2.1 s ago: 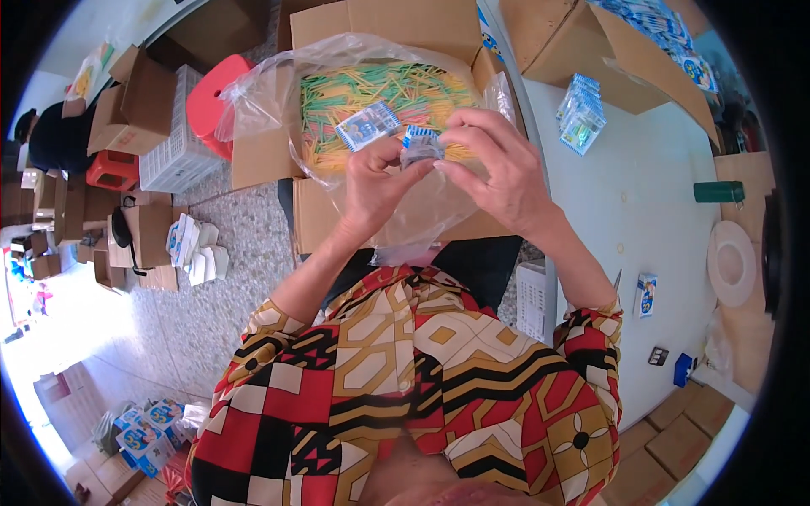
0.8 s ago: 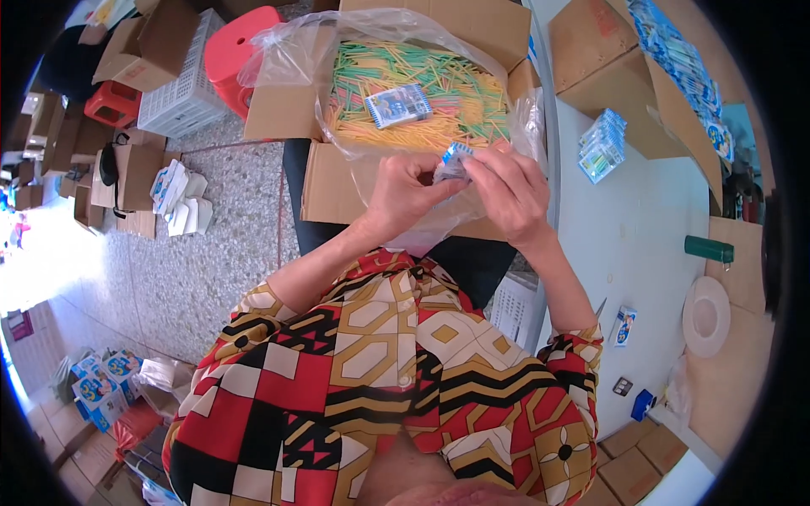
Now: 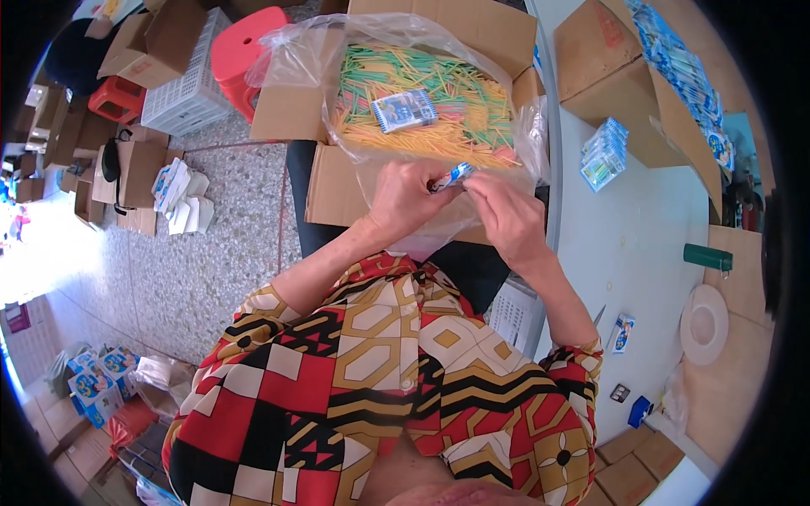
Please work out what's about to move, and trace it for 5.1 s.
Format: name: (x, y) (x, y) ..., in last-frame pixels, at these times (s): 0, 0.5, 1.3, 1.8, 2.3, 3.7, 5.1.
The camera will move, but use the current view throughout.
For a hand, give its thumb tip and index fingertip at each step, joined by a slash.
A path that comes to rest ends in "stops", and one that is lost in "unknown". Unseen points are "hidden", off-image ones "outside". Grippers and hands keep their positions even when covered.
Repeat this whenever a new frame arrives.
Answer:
small blue and clear plastic packet: (452, 177) (465, 188) (420, 144) (362, 138) (365, 142) (380, 146) (453, 158)
bunch of green and yellow sticks: hidden hidden hidden hidden hidden (455, 77) (498, 122)
left hand: (453, 188)/(435, 186) (455, 202)/(442, 195) (420, 160)/(410, 157) (374, 151)/(373, 141) (378, 157)/(376, 146) (394, 164)/(393, 153) (445, 176)/(435, 168)
right hand: (474, 195)/(472, 182) (478, 195)/(480, 181) (429, 144)/(430, 130) (416, 68)/(417, 58) (419, 68)/(420, 59) (452, 75)/(453, 71) (481, 138)/(477, 129)

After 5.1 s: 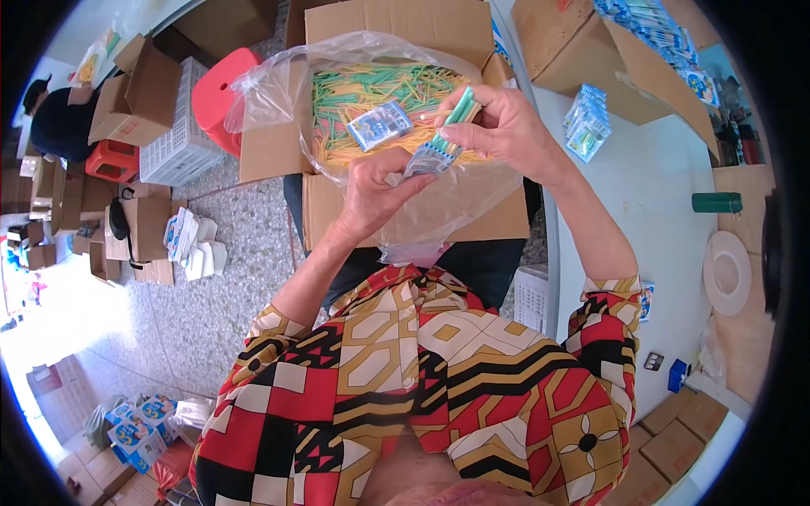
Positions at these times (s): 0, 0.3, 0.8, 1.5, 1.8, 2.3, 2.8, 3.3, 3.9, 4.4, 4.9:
small blue and clear plastic packet: (430, 159) (429, 144) (426, 128) (422, 128) (421, 132) (426, 134) (435, 135) (453, 137) (473, 126) (496, 141) (510, 181)
bunch of green and yellow sticks: (458, 115) (452, 103) (430, 106) (431, 125) (429, 133) (429, 139) (437, 140) (453, 146) (469, 139) (491, 152) (509, 197)
single yellow stick: hidden hidden hidden (430, 91) (446, 83) (435, 104) hidden hidden hidden hidden hidden
left hand: (426, 179)/(415, 173) (433, 159)/(432, 151) (426, 132)/(430, 123) (421, 130)/(428, 121) (422, 135)/(428, 123) (412, 119)/(430, 124) (418, 113)/(439, 125) (429, 115)/(450, 126) (445, 126)/(450, 119) (488, 164)/(488, 151) (500, 175)/(506, 160)
right hand: (445, 135)/(440, 127) (441, 122)/(438, 113) (436, 85)/(423, 88) (446, 80)/(443, 78) (462, 61)/(458, 51) (441, 90)/(431, 75) (454, 94)/(438, 78) (470, 93)/(452, 70) (498, 124)/(496, 116) (516, 149)/(516, 145) (517, 182)/(515, 165)

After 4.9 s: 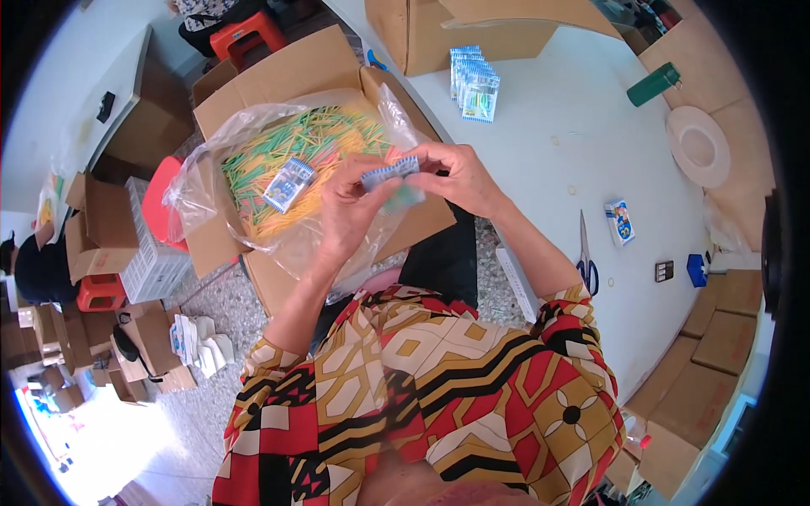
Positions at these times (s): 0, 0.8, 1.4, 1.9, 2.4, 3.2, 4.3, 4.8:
small blue and clear plastic packet: (395, 183) (478, 108) (470, 109) stops
small blue and clear plastic packet: (289, 183) (289, 183) (289, 183) (289, 183) (288, 182) (277, 187) (255, 209) (262, 203)
bunch of green and yellow sticks: (401, 197) (477, 111) stops
left hand: (389, 181)/(388, 165) (246, 184)/(239, 176) (298, 188)/(278, 174) (294, 185)/(277, 172) (286, 175)/(280, 173) (279, 178)/(281, 179) (295, 202)/(290, 192) (304, 205)/(299, 192)
right hand: (411, 178)/(404, 165) (494, 100)/(501, 86) (459, 147)/(453, 140) (432, 156)/(426, 150) (421, 167)/(415, 162) (305, 166)/(310, 157) (298, 187)/(277, 165) (309, 181)/(290, 163)

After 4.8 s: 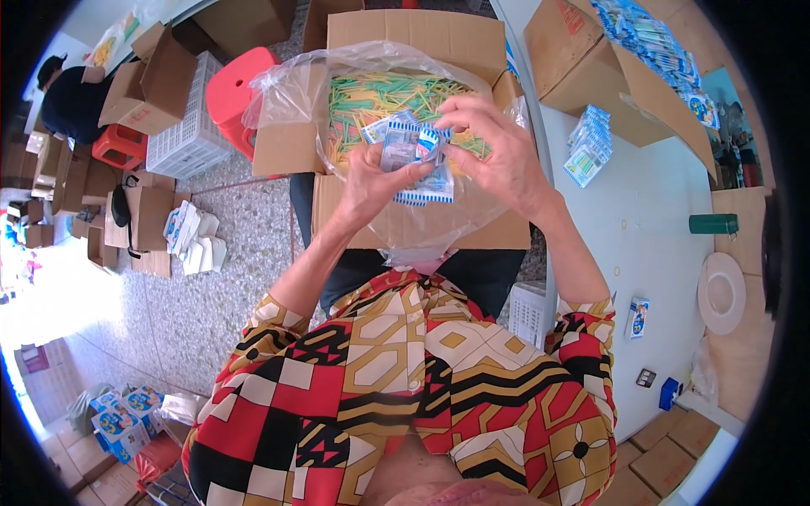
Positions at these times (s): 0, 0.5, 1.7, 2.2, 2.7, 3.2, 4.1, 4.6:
small blue and clear plastic packet: (415, 148) (419, 165) (415, 171) (400, 168) (384, 172) (391, 165) (354, 158) (354, 158)
small blue and clear plastic packet: (427, 187) (429, 196) (431, 202) (420, 202) (411, 203) (413, 198) (384, 194) (384, 194)
left hand: (423, 169)/(421, 154) (421, 178)/(418, 165) (434, 189)/(419, 164) (420, 189)/(417, 177) (408, 189)/(403, 180) (411, 186)/(406, 172) (379, 184)/(372, 181) (380, 183)/(373, 182)
right hand: (452, 152)/(449, 126) (455, 166)/(453, 142) (438, 177)/(441, 166) (427, 184)/(432, 173) (414, 186)/(417, 177) (433, 153)/(430, 130) (410, 89)/(399, 87) (401, 91)/(391, 85)

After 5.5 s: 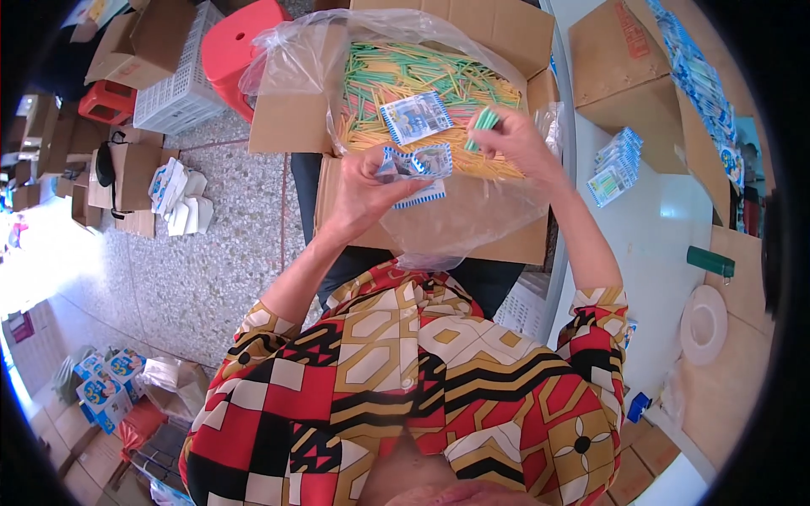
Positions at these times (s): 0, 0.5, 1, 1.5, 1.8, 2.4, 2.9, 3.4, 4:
small blue and clear plastic packet: (418, 162) (417, 169) (419, 163) (398, 159) (395, 157) (405, 157) (427, 163) (457, 169) (607, 179)
small blue and clear plastic packet: (421, 192) (427, 195) (424, 191) (406, 188) (406, 189) (413, 187) (432, 191) (444, 195) (429, 175)
bunch of green sticks: (481, 129) (455, 148) (430, 154) (407, 152) (405, 149) (415, 149) (439, 153) (469, 157) (606, 181)
few green and yellow sticks: hidden hidden hidden hidden hidden (452, 48) (456, 135) (465, 148) (601, 178)
left hand: (426, 184)/(417, 168) (427, 184)/(419, 173) (423, 182)/(419, 167) (403, 179)/(392, 174) (403, 177)/(395, 172) (410, 179)/(403, 172) (435, 181)/(430, 165) (449, 187)/(447, 168) (440, 171)/(443, 163)
right hand: (471, 142)/(473, 143) (446, 161)/(445, 149) (468, 112)/(454, 101) (435, 69)/(432, 64) (436, 65)/(430, 61) (450, 64)/(442, 60) (458, 157)/(452, 143) (487, 159)/(474, 137) (621, 178)/(620, 171)

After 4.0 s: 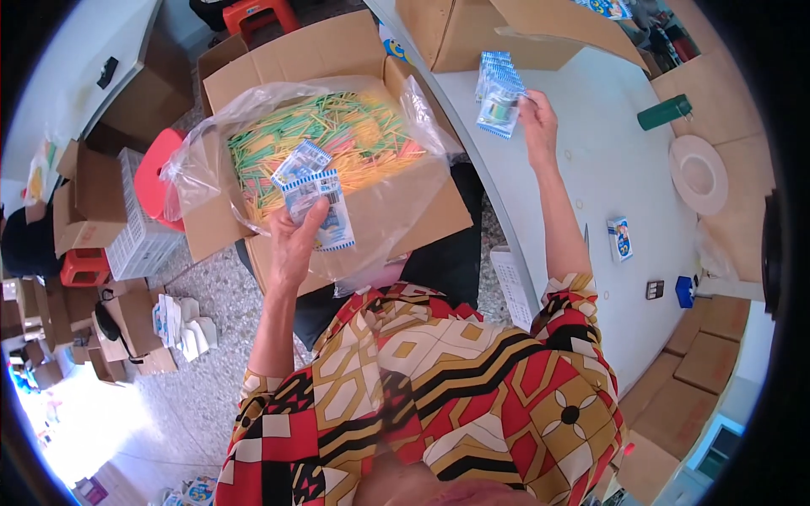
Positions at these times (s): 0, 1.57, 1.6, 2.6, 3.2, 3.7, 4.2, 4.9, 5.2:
small blue and clear plastic packet: (500, 109) (482, 121) stops
small blue and clear plastic packet: (319, 210) (326, 201) (325, 200) (295, 206) (276, 214) (278, 216) (277, 219) (310, 205) (317, 205)
bunch of green sticks: (500, 111) (474, 124) (474, 124) (474, 124) (474, 124) (474, 124) (474, 124) hidden hidden
bunch of green and yellow sticks: hidden hidden hidden hidden hidden hidden (304, 109) (333, 125) (314, 154)
left hand: (324, 202)/(327, 194) (337, 210)/(328, 207) (336, 209)/(327, 206) (303, 210)/(302, 202) (280, 218)/(274, 207) (284, 220)/(278, 208) (283, 219)/(279, 216) (316, 214)/(312, 213) (323, 212)/(318, 214)
right hand: (518, 99)/(515, 94) (351, 193)/(341, 187) (350, 192)/(341, 186) (303, 152)/(294, 144) (298, 114)/(285, 109) (301, 114)/(287, 112) (302, 117)/(301, 112) (327, 140)/(321, 140) (308, 177)/(304, 170)

